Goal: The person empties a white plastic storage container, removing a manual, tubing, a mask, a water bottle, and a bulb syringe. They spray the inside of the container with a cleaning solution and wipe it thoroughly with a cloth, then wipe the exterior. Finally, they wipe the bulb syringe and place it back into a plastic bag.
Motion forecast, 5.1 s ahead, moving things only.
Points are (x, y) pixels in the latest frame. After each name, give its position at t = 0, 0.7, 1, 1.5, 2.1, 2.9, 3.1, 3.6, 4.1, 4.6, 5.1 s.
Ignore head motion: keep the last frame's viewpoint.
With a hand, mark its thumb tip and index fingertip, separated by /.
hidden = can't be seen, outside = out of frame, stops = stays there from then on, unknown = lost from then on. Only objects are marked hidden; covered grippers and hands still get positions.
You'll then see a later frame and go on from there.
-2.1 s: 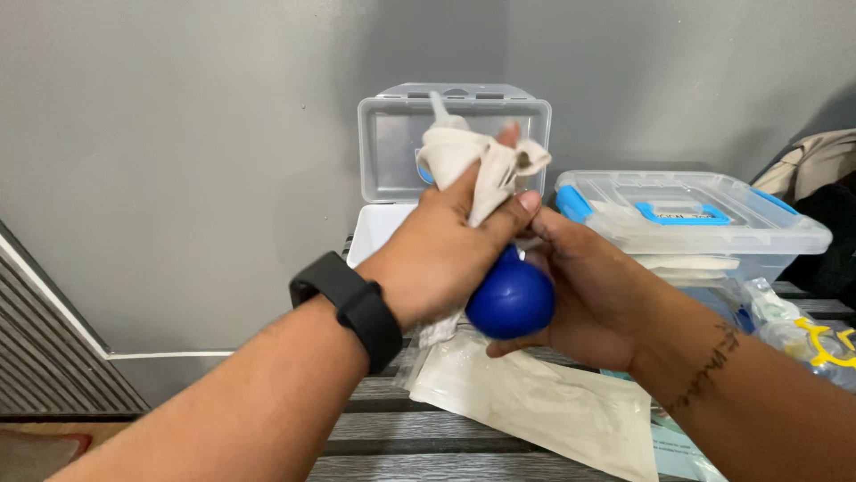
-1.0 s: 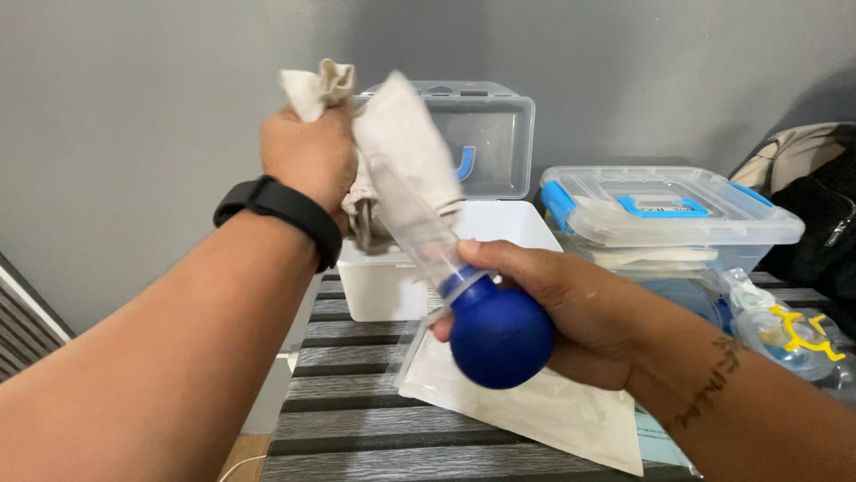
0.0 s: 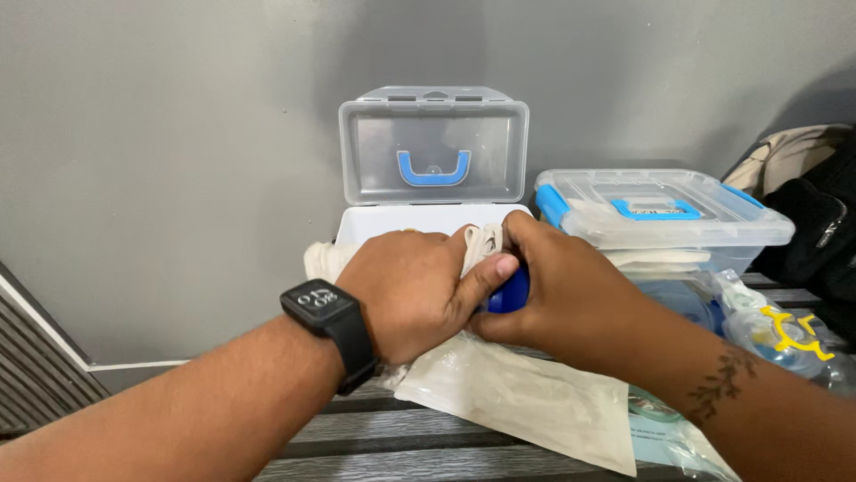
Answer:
blue bulb syringe: (498, 285) (523, 298) (512, 288) (500, 288) (504, 259) (504, 237) (522, 249) (537, 273) (526, 212) (539, 209) (532, 221)
white cleaning cloth: (471, 254) (444, 316) (452, 328) (437, 349) (321, 222) (367, 202) (449, 164) (459, 294) (471, 256) (484, 240) (480, 260)
left hand: (506, 258)/(448, 286) (521, 251)/(532, 213) (468, 292)/(473, 256) (460, 300)/(462, 262) (251, 135)/(293, 154) (359, 199)/(378, 154) (468, 171)/(443, 114) (446, 348)/(462, 293) (453, 315)/(481, 198) (451, 249)/(474, 167) (432, 253)/(472, 170)
right hand: (473, 327)/(513, 278) (490, 288)/(492, 263) (505, 314)/(496, 268) (497, 330)/(490, 281) (522, 256)/(517, 240) (550, 211)/(520, 262) (543, 202)/(522, 221) (506, 263)/(493, 251) (548, 147)/(484, 220) (602, 126)/(546, 196) (628, 108)/(541, 208)

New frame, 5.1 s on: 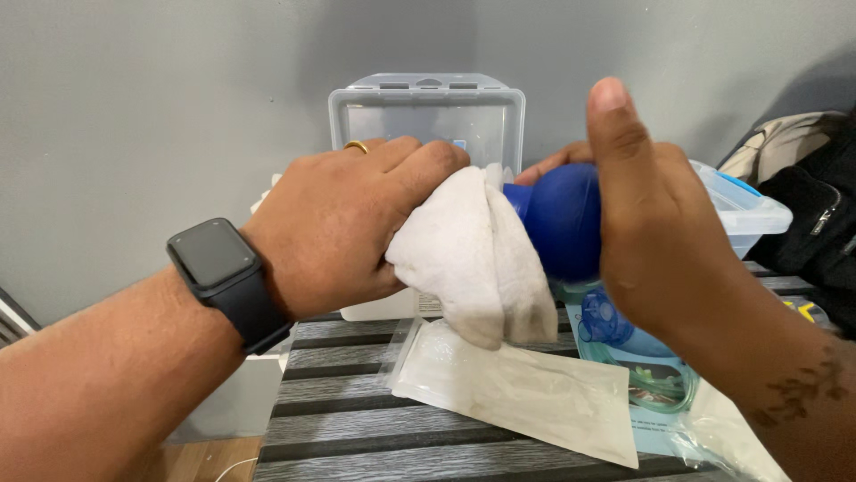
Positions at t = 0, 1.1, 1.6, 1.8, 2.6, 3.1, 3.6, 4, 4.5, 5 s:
blue bulb syringe: (524, 214) (527, 279) (503, 249) (517, 261) (484, 249) (328, 259) (280, 296) (378, 272) (476, 284) (483, 294)
white cleaning cloth: (471, 254) (481, 317) (409, 269) (423, 274) (364, 422) stops
clear and white plastic pouch: (514, 388) (514, 388) (514, 388) (514, 388) (514, 388) (514, 388) (531, 390) (506, 340) (491, 302) (488, 297)
left hand: (423, 249)/(462, 163) (429, 318)/(444, 257) (373, 274)/(390, 213) (378, 292)/(375, 239) (450, 322)/(434, 249) (243, 236)/(273, 240) (204, 262)/(243, 283) (324, 217)/(347, 248) (449, 254)/(447, 265) (431, 241)/(439, 260)
right hand: (619, 96)/(533, 201) (498, 224)/(483, 257) (534, 209)/(505, 226) (548, 216)/(518, 239) (529, 234)/(478, 265) (474, 320)/(490, 307) (516, 329)/(522, 329) (528, 295)/(532, 298) (517, 247)/(517, 249) (496, 270)/(499, 266)

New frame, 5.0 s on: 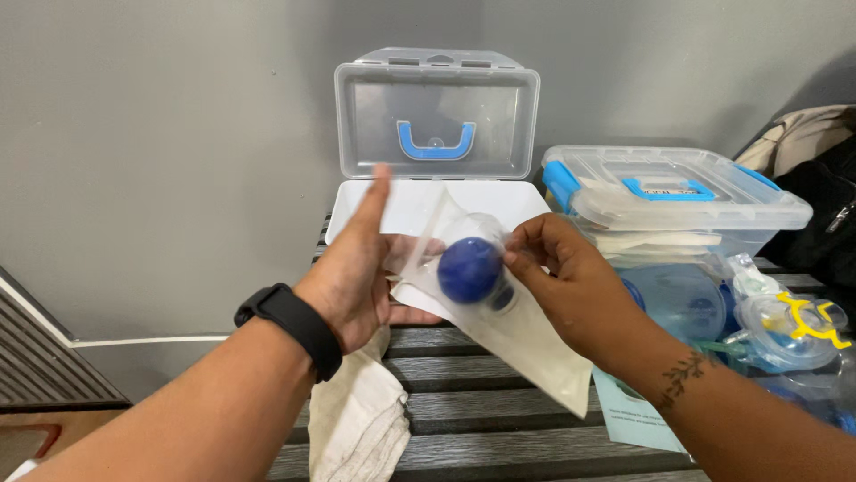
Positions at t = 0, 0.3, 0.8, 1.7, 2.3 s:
blue bulb syringe: (487, 284) (484, 290) (493, 244) (494, 128) (452, 258)
clear and white plastic pouch: (498, 295) (490, 288) (483, 259) (479, 155) (431, 245)
left hand: (435, 225)/(441, 246) (442, 215)/(449, 222) (464, 203)/(456, 234) (442, 182)/(430, 186) (389, 263)/(414, 235)
right hand: (503, 258)/(505, 254) (509, 192)/(496, 213) (545, 169)/(518, 194) (537, 147)/(540, 126) (521, 194)/(532, 183)

